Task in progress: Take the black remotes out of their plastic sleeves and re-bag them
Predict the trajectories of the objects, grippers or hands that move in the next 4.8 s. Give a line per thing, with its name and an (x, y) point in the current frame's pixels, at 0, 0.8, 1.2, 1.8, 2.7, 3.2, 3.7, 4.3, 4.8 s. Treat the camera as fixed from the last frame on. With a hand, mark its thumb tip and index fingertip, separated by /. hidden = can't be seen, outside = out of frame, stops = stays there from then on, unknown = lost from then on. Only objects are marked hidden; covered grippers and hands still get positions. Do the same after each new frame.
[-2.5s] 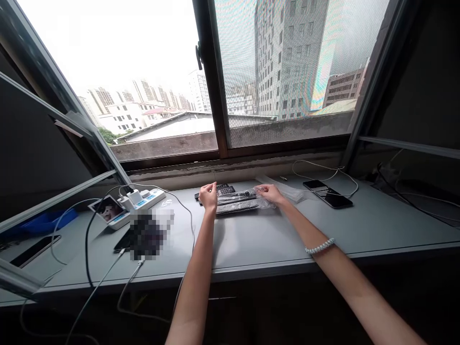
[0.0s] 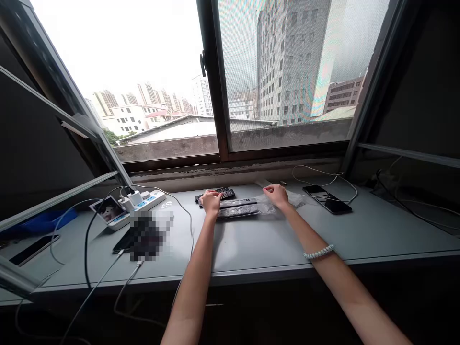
black remote control: (221, 196) (221, 196) (221, 196) (221, 196) (221, 196) (220, 197) (218, 197) (216, 193) (225, 181)
clear plastic sleeve: (290, 195) (290, 195) (290, 195) (290, 195) (280, 194) (277, 190) (266, 179) (244, 197) (247, 199)
left hand: (222, 192)/(222, 195) (222, 187)/(223, 190) (244, 200)/(242, 194) (242, 200)/(242, 202) (261, 212)/(258, 202) (223, 198)/(217, 193) (220, 203)/(216, 196) (215, 197)/(212, 189) (223, 189)/(219, 179)
right hand: (265, 190)/(264, 191) (264, 193)/(262, 194) (260, 194)/(261, 193) (259, 197)/(259, 197) (272, 193)/(270, 189) (277, 196)/(274, 191) (271, 185)/(267, 183) (258, 197)/(251, 198) (250, 194)/(249, 188)

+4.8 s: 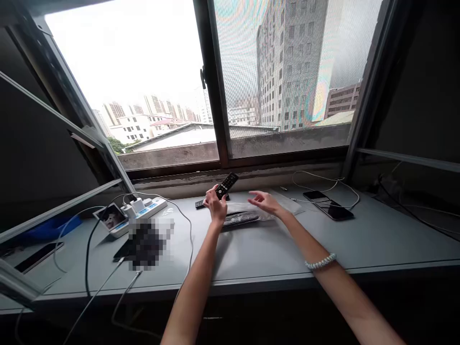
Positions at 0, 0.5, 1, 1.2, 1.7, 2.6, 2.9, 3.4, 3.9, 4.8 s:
black remote control: (223, 189) (252, 196) (265, 188) (266, 188) (272, 185) (265, 181) (267, 182) (265, 182) (258, 186) (255, 188)
clear plastic sleeve: (241, 206) (241, 206) (237, 209) (236, 210) (222, 200) (228, 209) (227, 204) (223, 205) stops
left hand: (223, 196)/(219, 186) (247, 203)/(248, 192) (257, 214)/(257, 205) (249, 209)/(253, 207) (221, 203)/(229, 195) (243, 210)/(243, 208) (235, 202)/(240, 196) (228, 201)/(233, 200) (234, 203)/(235, 198) (237, 206)/(239, 206)
right hand: (250, 201)/(249, 195) (263, 187)/(262, 190) (279, 186)/(282, 190) (280, 186)/(283, 190) (281, 180)/(280, 179) (269, 182)/(270, 177) (271, 181)/(272, 177) (266, 183)/(267, 180) (263, 193)/(259, 194) (269, 199)/(257, 202)

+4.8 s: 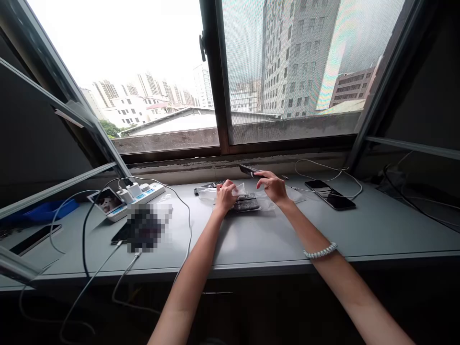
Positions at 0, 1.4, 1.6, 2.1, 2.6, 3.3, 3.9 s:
black remote control: (258, 173) (263, 178) (263, 179) (263, 181) (261, 183) (256, 185) (239, 194)
left hand: (235, 193)/(238, 193) (237, 188)/(238, 180) (236, 188)/(238, 181) (242, 194)/(241, 185) (247, 195)/(242, 189) stops
right hand: (269, 187)/(256, 190) (278, 167)/(278, 169) (279, 167)/(279, 169) (274, 168)/(275, 172) (272, 168)/(273, 173) (266, 172)/(264, 176) (251, 185)/(246, 183)

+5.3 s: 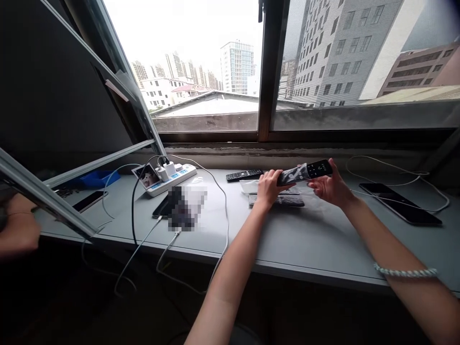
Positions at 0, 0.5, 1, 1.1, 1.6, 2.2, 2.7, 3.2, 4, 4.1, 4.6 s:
black remote control: (299, 173) (283, 179) (276, 180) (277, 180) (268, 185) (265, 182) (266, 185) (271, 177) (270, 181) (271, 181) (274, 183)
left hand: (293, 184)/(284, 174) (296, 187)/(291, 177) (296, 190)/(291, 177) (296, 190)/(291, 176) (296, 189)/(292, 174) (291, 181)/(288, 167) (293, 187)/(289, 171) (288, 182)/(278, 173) (286, 184)/(281, 183) (281, 180)/(277, 181) (249, 174)/(247, 170)
right hand: (328, 160)/(300, 170) (317, 169)/(304, 171) unknown

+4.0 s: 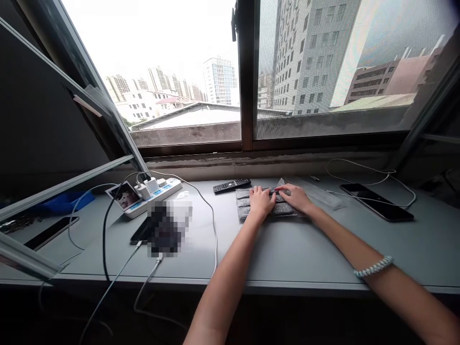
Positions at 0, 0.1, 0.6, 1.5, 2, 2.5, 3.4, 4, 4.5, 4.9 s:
black remote control: (257, 193) (259, 192) (268, 195) stops
black remote control: (232, 185) (232, 185) (232, 185) (232, 185) (234, 185) (231, 177) (292, 172) (294, 165) (286, 164) (275, 169)
clear plastic sleeve: (263, 192) (265, 191) (273, 193) stops
clear plastic sleeve: (323, 196) (323, 196) (323, 198) (273, 198) (272, 196) (275, 195) (278, 196) (259, 197) (243, 197) (243, 196)
left hand: (275, 193)/(269, 192) (269, 189)/(265, 190) (237, 185)/(235, 181) (223, 184)/(227, 179) (233, 191)/(229, 184) (231, 182)/(228, 184) (308, 213)/(306, 200) (278, 199)/(283, 196) (257, 186)/(262, 189) (258, 187)/(262, 189)
right hand: (280, 192)/(275, 191) (280, 190)/(276, 188) (299, 193)/(298, 188) (278, 194)/(273, 194) (274, 203)/(268, 201) (274, 197)/(269, 196) (307, 170)/(303, 169) (302, 167)/(301, 161) (297, 175)/(289, 168) (294, 182)/(280, 182)

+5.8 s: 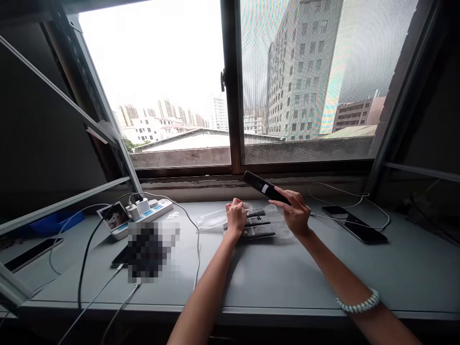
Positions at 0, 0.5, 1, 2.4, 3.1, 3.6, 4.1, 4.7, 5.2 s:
black remote control: (268, 190) (278, 182) (285, 193) (280, 205) (254, 212) (254, 215) (254, 213) (264, 201) (261, 203)
clear plastic sleeve: (224, 218) (224, 217) (225, 216) (230, 222) (227, 220) (233, 217) (231, 215) (244, 210) (242, 210)
left hand: (242, 211)/(246, 210) (243, 209)/(245, 202) (245, 207)/(247, 200) (263, 221)/(260, 213) (261, 218)/(254, 209) (264, 218)/(258, 210) (259, 214)/(258, 205) (259, 210)/(255, 200) (257, 209)/(255, 198)
right hand: (283, 200)/(268, 202) (284, 193)/(285, 190) (303, 194)/(298, 194) (299, 191)/(290, 193) (273, 201)/(261, 205) (263, 209)/(258, 214) (265, 205)/(265, 215) (286, 188)/(280, 201) (279, 190)/(268, 193)

